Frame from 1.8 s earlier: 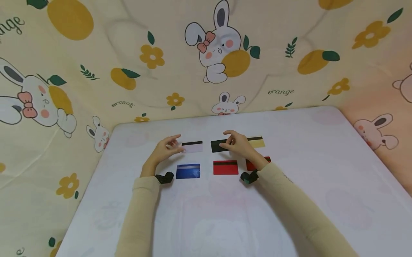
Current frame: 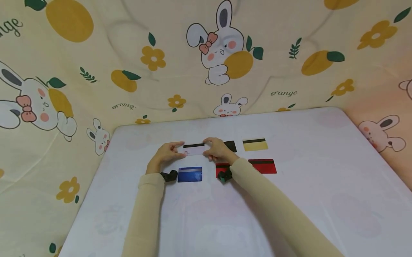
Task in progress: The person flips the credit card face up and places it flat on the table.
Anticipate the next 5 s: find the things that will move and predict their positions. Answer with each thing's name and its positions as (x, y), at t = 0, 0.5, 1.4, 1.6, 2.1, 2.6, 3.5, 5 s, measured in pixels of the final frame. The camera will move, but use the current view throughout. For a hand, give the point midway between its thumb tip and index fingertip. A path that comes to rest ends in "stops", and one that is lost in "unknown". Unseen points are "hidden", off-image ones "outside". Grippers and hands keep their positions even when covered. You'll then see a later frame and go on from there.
left hand: (189, 149) (189, 149) (190, 149) (189, 149) (188, 147) (192, 147) (201, 149) (201, 149)

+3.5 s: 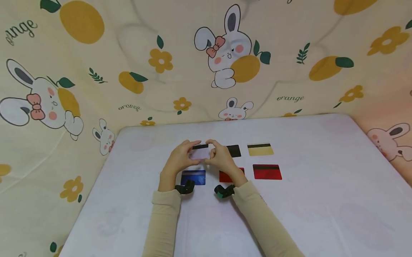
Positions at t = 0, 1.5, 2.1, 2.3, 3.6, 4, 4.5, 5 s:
left hand: (205, 152) (206, 152) (201, 146) (201, 145) (199, 144) (198, 142) stops

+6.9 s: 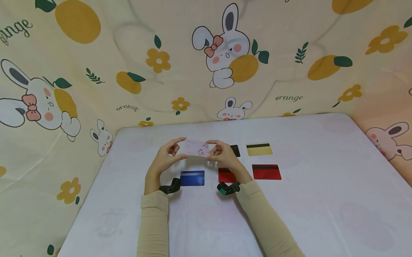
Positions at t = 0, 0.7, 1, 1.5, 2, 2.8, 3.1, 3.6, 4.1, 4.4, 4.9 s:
pale pink card: (197, 148) (197, 149) (198, 149) (201, 152) stops
left hand: (191, 147) (191, 149) (193, 150) (195, 153) (196, 154) (196, 155) (196, 155) (196, 155) (196, 154) (193, 155) (190, 163)
right hand: (211, 150) (210, 150) (211, 150) (213, 153) (213, 153) (213, 154) (213, 154) (214, 153) (214, 153) (215, 155) (211, 164)

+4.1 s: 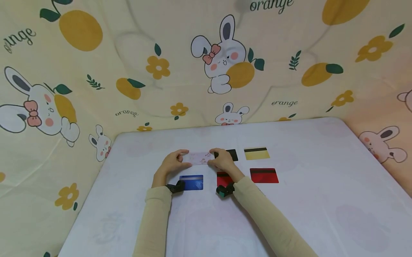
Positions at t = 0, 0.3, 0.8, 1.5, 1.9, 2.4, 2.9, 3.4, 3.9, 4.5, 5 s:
blue VIP card: (191, 183) (191, 183) (191, 183) (191, 183) (191, 183) (191, 182) (191, 181) (191, 181) (191, 180) (197, 171) (197, 168)
left hand: (194, 158) (192, 159) (189, 166) (187, 178) (186, 182) (185, 181) (185, 180) (184, 182) (185, 180) (191, 172) (190, 170)
right hand: (212, 157) (213, 159) (209, 167) (206, 178) (205, 182) (205, 182) (205, 182) (205, 182) (205, 180) (211, 172) (211, 169)

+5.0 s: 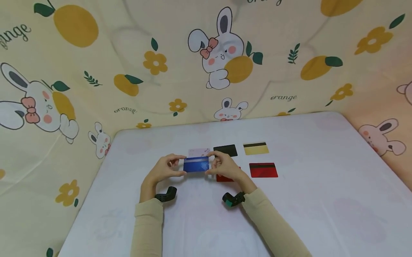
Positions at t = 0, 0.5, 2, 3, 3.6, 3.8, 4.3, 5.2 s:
left hand: (189, 166) (192, 167) (203, 164) (202, 162) (198, 155) stops
right hand: (210, 165) (210, 163) (207, 163) (206, 162) (205, 161) (205, 161) (201, 164) (202, 166)

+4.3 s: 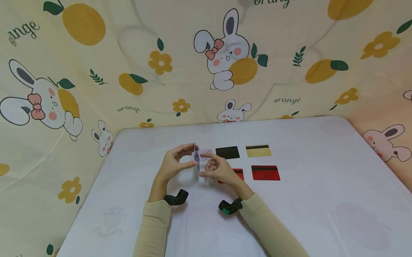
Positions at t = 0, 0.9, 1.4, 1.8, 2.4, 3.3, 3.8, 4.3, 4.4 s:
blue VIP card: (197, 159) (197, 159) (197, 158) (198, 159) (199, 159) (200, 163) (201, 165) stops
left hand: (200, 154) (200, 154) (196, 154) (196, 155) (195, 156) (194, 162) (194, 166) (195, 168) (195, 169)
right hand: (204, 165) (204, 167) (206, 166) (208, 165) (211, 164) (214, 167) stops

